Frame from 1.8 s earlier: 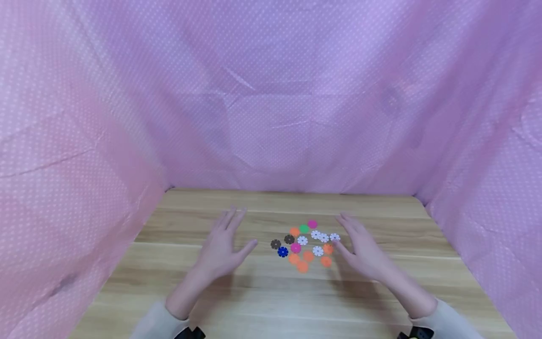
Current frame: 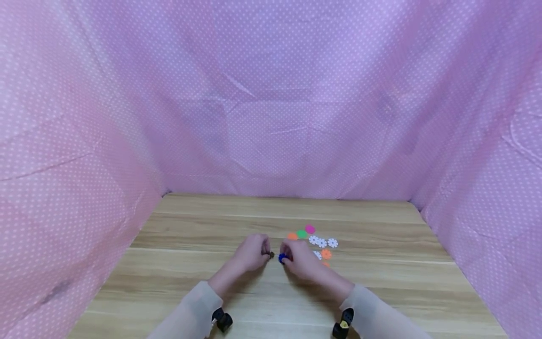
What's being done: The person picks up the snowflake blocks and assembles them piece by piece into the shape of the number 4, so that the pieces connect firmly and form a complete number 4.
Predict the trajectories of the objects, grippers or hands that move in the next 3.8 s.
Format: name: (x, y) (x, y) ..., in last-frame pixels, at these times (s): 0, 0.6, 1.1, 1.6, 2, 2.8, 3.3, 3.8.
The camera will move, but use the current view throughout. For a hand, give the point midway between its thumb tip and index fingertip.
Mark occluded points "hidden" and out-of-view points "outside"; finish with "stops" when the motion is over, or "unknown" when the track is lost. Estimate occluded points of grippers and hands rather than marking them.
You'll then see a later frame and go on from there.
brown snowflake block: (270, 254) (274, 226) (279, 221) (283, 221) (284, 224) (286, 223) (285, 221) (272, 212)
blue snowflake block: (282, 258) (295, 225) (293, 220) (291, 220) (290, 223) (293, 222) (292, 221) (279, 211)
left hand: (266, 257) (274, 231) (278, 224) (281, 226) (284, 227) (286, 227) (283, 224) (270, 215)
right hand: (279, 260) (296, 224) (292, 219) (291, 219) (291, 222) (292, 222) (293, 216) (301, 210)

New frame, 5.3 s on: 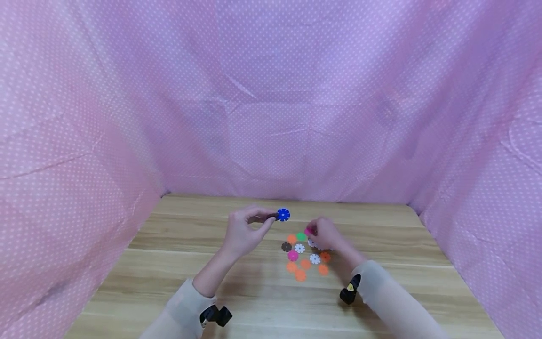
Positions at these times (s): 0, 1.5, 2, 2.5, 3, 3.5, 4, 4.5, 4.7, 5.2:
pink snowflake block: (309, 232) (304, 205) (299, 207) (298, 211) (297, 211) (296, 211) (296, 211) (296, 205) stops
left hand: (273, 218) (275, 215) (277, 214) (279, 215) (279, 215) (278, 213) (279, 214) (278, 209) (274, 209) (272, 208)
right hand: (306, 236) (302, 207) (296, 210) (296, 213) (294, 213) (293, 213) (294, 214) (293, 208) (294, 210) (300, 229)

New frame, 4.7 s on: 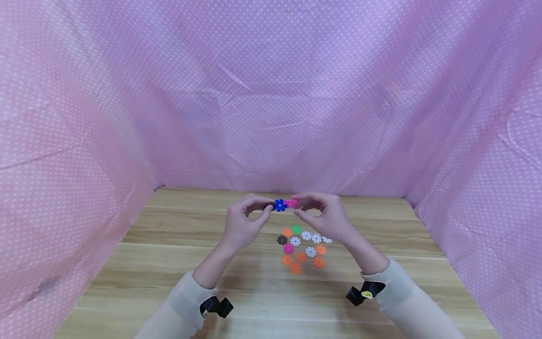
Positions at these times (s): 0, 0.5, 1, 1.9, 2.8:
green snowflake block: (297, 230) (297, 230) (297, 230) (297, 230) (306, 207)
right hand: (292, 208) (298, 227) (299, 234) (293, 233) (307, 207)

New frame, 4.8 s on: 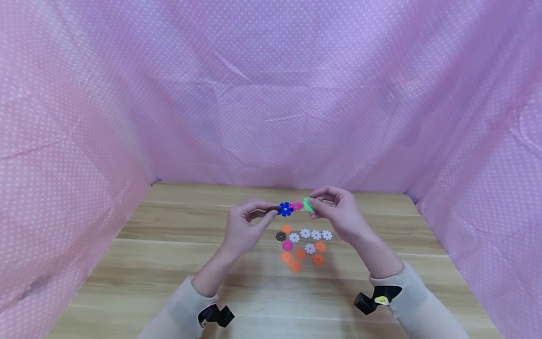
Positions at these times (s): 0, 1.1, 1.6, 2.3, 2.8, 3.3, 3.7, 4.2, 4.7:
white snowflake block: (316, 234) (316, 234) (316, 234) (316, 234) (316, 234) (316, 234) (317, 236) (317, 229) (318, 200)
right hand: (308, 202) (307, 209) (306, 208) (311, 203) (319, 226) (316, 235) (314, 237) (315, 229) (315, 199)

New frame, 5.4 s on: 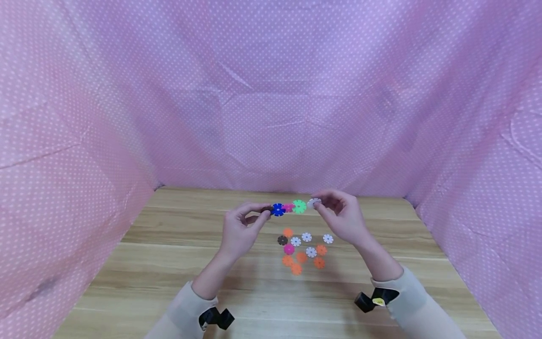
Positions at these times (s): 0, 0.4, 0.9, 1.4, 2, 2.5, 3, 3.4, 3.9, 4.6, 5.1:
brown snowflake block: (270, 210) (271, 211) (271, 211) (272, 211) (277, 211) (271, 208) (259, 205) stops
blue snowflake block: (278, 209) (278, 210) (279, 210) (279, 211) (285, 211) (279, 208) (268, 204) stops
pink snowflake block: (289, 208) (288, 209) (289, 209) (289, 210) (296, 210) (290, 207) (279, 202) stops
white snowflake block: (314, 202) (312, 204) (311, 206) (311, 206) (317, 207) (312, 205) (300, 198) (301, 197) stops
orange snowflake block: (319, 263) (319, 263) (319, 263) (319, 263) (319, 263) (319, 263) (319, 263) (319, 263) (320, 261) (322, 231) (326, 203)
left hand: (268, 211) (269, 212) (269, 212) (270, 212) (276, 212) (267, 210) (256, 207) stops
right hand: (312, 204) (311, 206) (310, 207) (310, 209) (314, 210) (313, 216) (317, 253) (316, 264) (318, 267) (322, 233) (326, 202)

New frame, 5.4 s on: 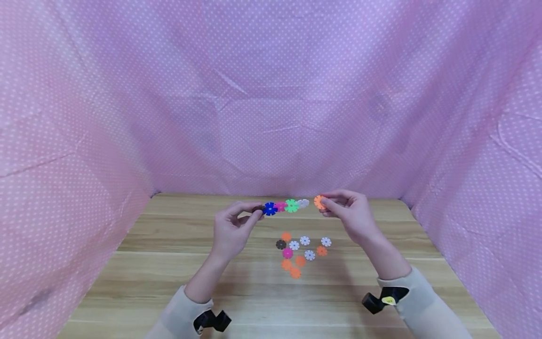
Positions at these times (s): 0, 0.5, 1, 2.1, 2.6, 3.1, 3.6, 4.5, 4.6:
right hand: (321, 201) (315, 205) (314, 207) (316, 205) (318, 201) (319, 209) (320, 218) (311, 252) (309, 254)

